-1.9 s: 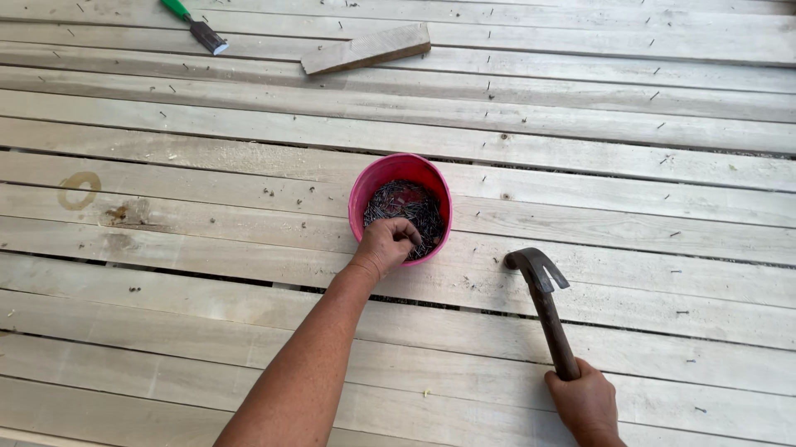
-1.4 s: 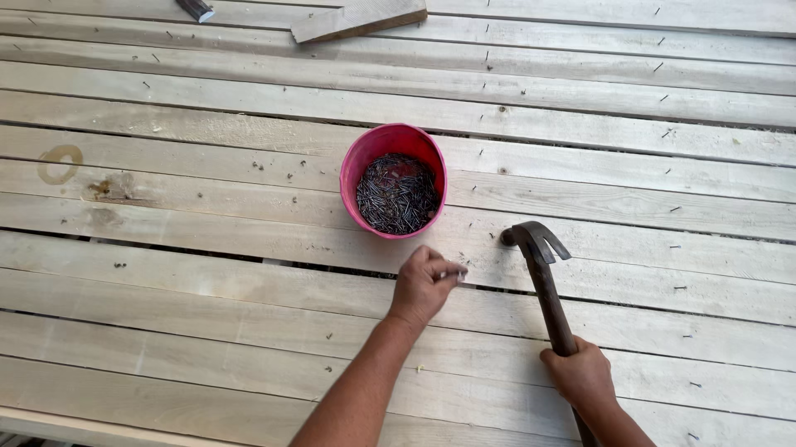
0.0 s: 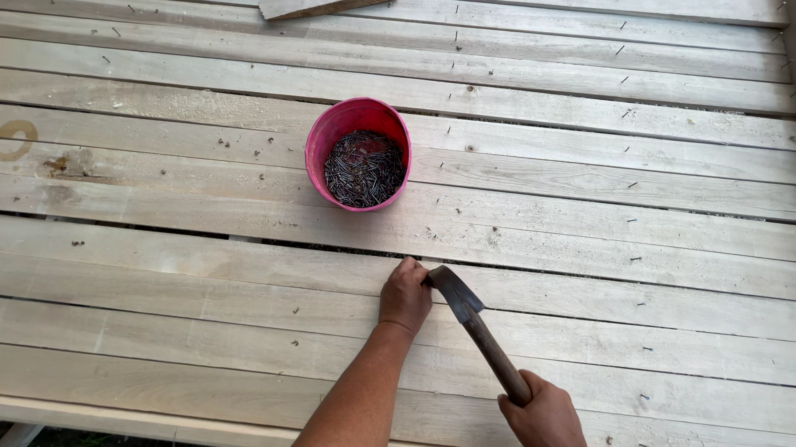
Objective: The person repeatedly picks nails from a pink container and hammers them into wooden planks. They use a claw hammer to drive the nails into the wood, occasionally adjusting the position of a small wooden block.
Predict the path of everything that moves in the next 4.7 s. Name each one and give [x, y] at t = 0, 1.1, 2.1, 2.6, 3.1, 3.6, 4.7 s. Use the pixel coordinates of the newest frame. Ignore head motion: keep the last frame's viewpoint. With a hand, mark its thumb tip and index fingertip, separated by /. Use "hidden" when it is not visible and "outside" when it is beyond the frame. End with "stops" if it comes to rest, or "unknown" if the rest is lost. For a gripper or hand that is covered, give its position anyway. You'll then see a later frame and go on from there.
claw hammer: [476, 327] [484, 309] [509, 278] [509, 279] [510, 278] [512, 274] [512, 270]
pink container of nails: [358, 154] [358, 154] [361, 155] [337, 203] [332, 215] stops
left hand: [428, 278]/[430, 283] [415, 281]/[417, 279] [399, 203]/[381, 219] [370, 265]/[363, 247] [370, 253]/[368, 224] [353, 233]/[361, 227] [363, 239]/[371, 229]
right hand: [503, 403]/[512, 401] [520, 386]/[522, 378] [510, 349]/[515, 346] [509, 352]/[513, 355] [512, 351]/[513, 358] [509, 348]/[514, 357] [511, 343]/[515, 344]

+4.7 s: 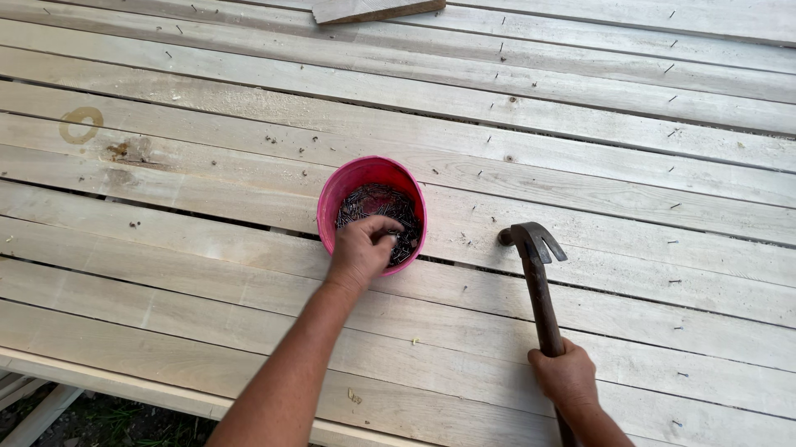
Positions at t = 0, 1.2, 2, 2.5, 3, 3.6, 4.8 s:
claw hammer: [539, 283] [530, 359] [520, 376] [515, 357] [519, 361] [520, 356] [518, 385]
small steel nail: [394, 236] [456, 325] stops
small steel nail: hidden hidden hidden hidden hidden [382, 232] [454, 354]
left hand: [393, 240]/[402, 232] [455, 323]/[455, 322] [451, 324]/[451, 325] [392, 237]/[394, 226] [387, 242]/[390, 233] [383, 228]/[389, 217] [454, 344]/[452, 342]
right hand: [533, 357]/[537, 358] [559, 439]/[567, 424] outside/[557, 433] [550, 439]/[551, 420] [534, 445]/[539, 436] [531, 440]/[539, 437] outside

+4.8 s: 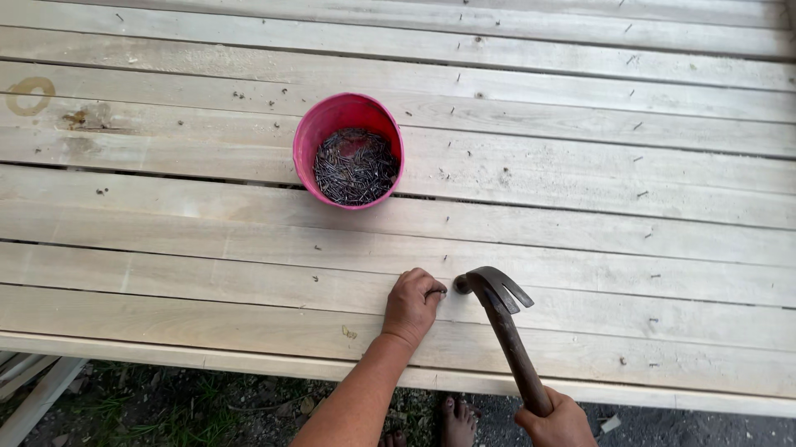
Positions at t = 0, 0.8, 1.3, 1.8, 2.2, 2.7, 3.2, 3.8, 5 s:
claw hammer: [507, 333] [503, 339] [504, 334] [516, 325] [512, 319] [513, 296] [516, 286] [515, 286] [517, 313]
pink container of nails: [348, 150] [348, 150] [348, 150] [348, 150] [348, 150] [348, 150] [344, 170] [342, 186] [342, 186]
small steel nail: hidden hidden hidden hidden hidden hidden hidden [370, 203] [429, 292]
left hand: [442, 295]/[441, 293] [437, 289]/[438, 286] [442, 288]/[441, 289] [427, 289]/[428, 290] [422, 291]/[424, 293] [414, 265]/[415, 268] [361, 201]/[363, 182] [370, 208]/[364, 206] [424, 291]/[431, 288]
right hand: [519, 415]/[529, 408] [519, 421]/[528, 403] [516, 413]/[525, 395] [509, 405]/[520, 402] [517, 409]/[524, 409] [524, 380]/[532, 368] [535, 364]/[540, 364] [535, 364]/[542, 362] [538, 403]/[548, 405]

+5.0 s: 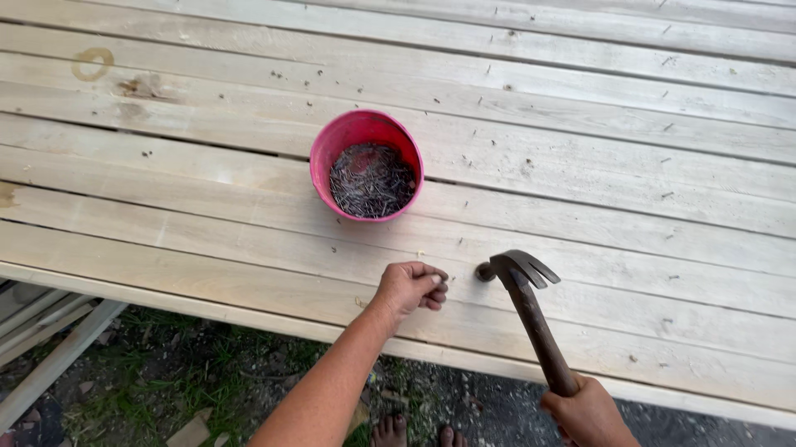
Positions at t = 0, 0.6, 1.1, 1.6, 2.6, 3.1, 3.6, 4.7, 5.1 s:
claw hammer: [530, 313] [523, 368] [524, 371] [517, 372] [506, 366] [506, 311] [489, 209] stops
pink container of nails: [367, 166] [367, 166] [367, 166] [367, 166] [367, 166] [367, 166] [371, 171] [176, 140] [151, 122]
small steel nail: [443, 282] [435, 302] [449, 316] [447, 318] hidden hidden hidden hidden hidden
left hand: [437, 280]/[444, 278] [436, 305]/[436, 305] [449, 315]/[449, 314] [450, 318]/[449, 319] [427, 311]/[426, 313] [429, 316]/[431, 316] [393, 216]/[383, 184] [188, 188]/[156, 161] [246, 196]/[231, 177]
right hand: [544, 404]/[554, 407] [557, 444]/[559, 427] outside/[554, 424] [532, 443]/[540, 412] [532, 442]/[539, 412] [514, 394]/[527, 396] [459, 273]/[466, 279] [466, 270]/[478, 277] [465, 273]/[479, 278]

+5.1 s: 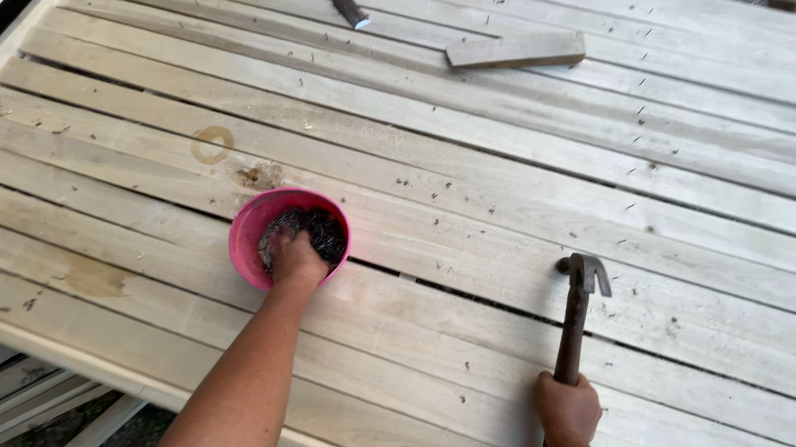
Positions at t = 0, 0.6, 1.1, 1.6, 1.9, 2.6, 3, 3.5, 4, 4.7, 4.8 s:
claw hammer: [576, 312] [581, 308] [589, 318] [468, 364] [465, 433] outside outside [485, 440] [480, 443] [488, 424] [493, 426]
small steel nail: hidden hidden [340, 243] [342, 243] [369, 299] [388, 390] [389, 395] [394, 395] [394, 394] [392, 387] [389, 377]
left hand: [321, 263]/[307, 240] [327, 259]/[327, 256] [342, 242]/[338, 241] [341, 237]/[344, 232] [365, 302]/[367, 297] [388, 392]/[389, 389] [389, 396]/[390, 393] [392, 397]/[394, 396] [394, 396]/[394, 396] [384, 387]/[395, 387] [380, 379]/[392, 377]
right hand: [545, 377]/[556, 381] [553, 374]/[564, 378] [552, 380]/[561, 391] outside/[496, 444] outside outside outside outside outside outside outside

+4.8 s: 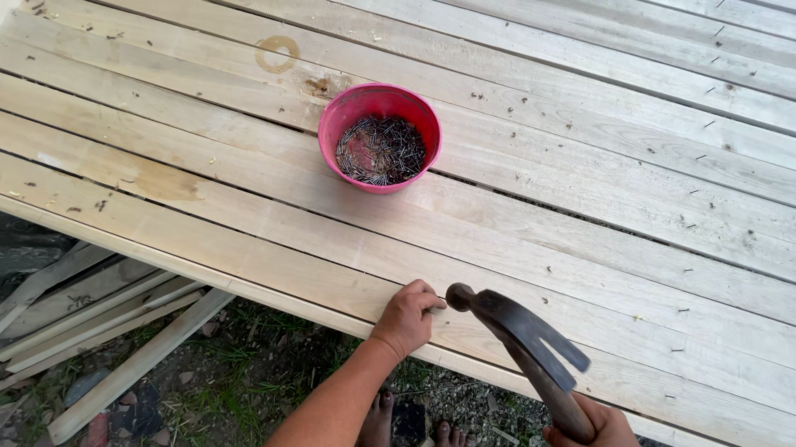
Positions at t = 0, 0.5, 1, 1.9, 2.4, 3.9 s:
claw hammer: [532, 361] [519, 363] [505, 340] [506, 321] [505, 321] [525, 323]
left hand: [430, 310]/[442, 308] [423, 295]/[433, 296] [384, 172]/[388, 164] [394, 186]/[399, 182] [385, 180]/[393, 155] [450, 278]/[448, 277]
right hand: [548, 429]/[555, 411] [544, 426]/[547, 399] [546, 413]/[548, 401] [553, 376]/[557, 376] [547, 373]/[556, 378] [559, 387]/[572, 391]

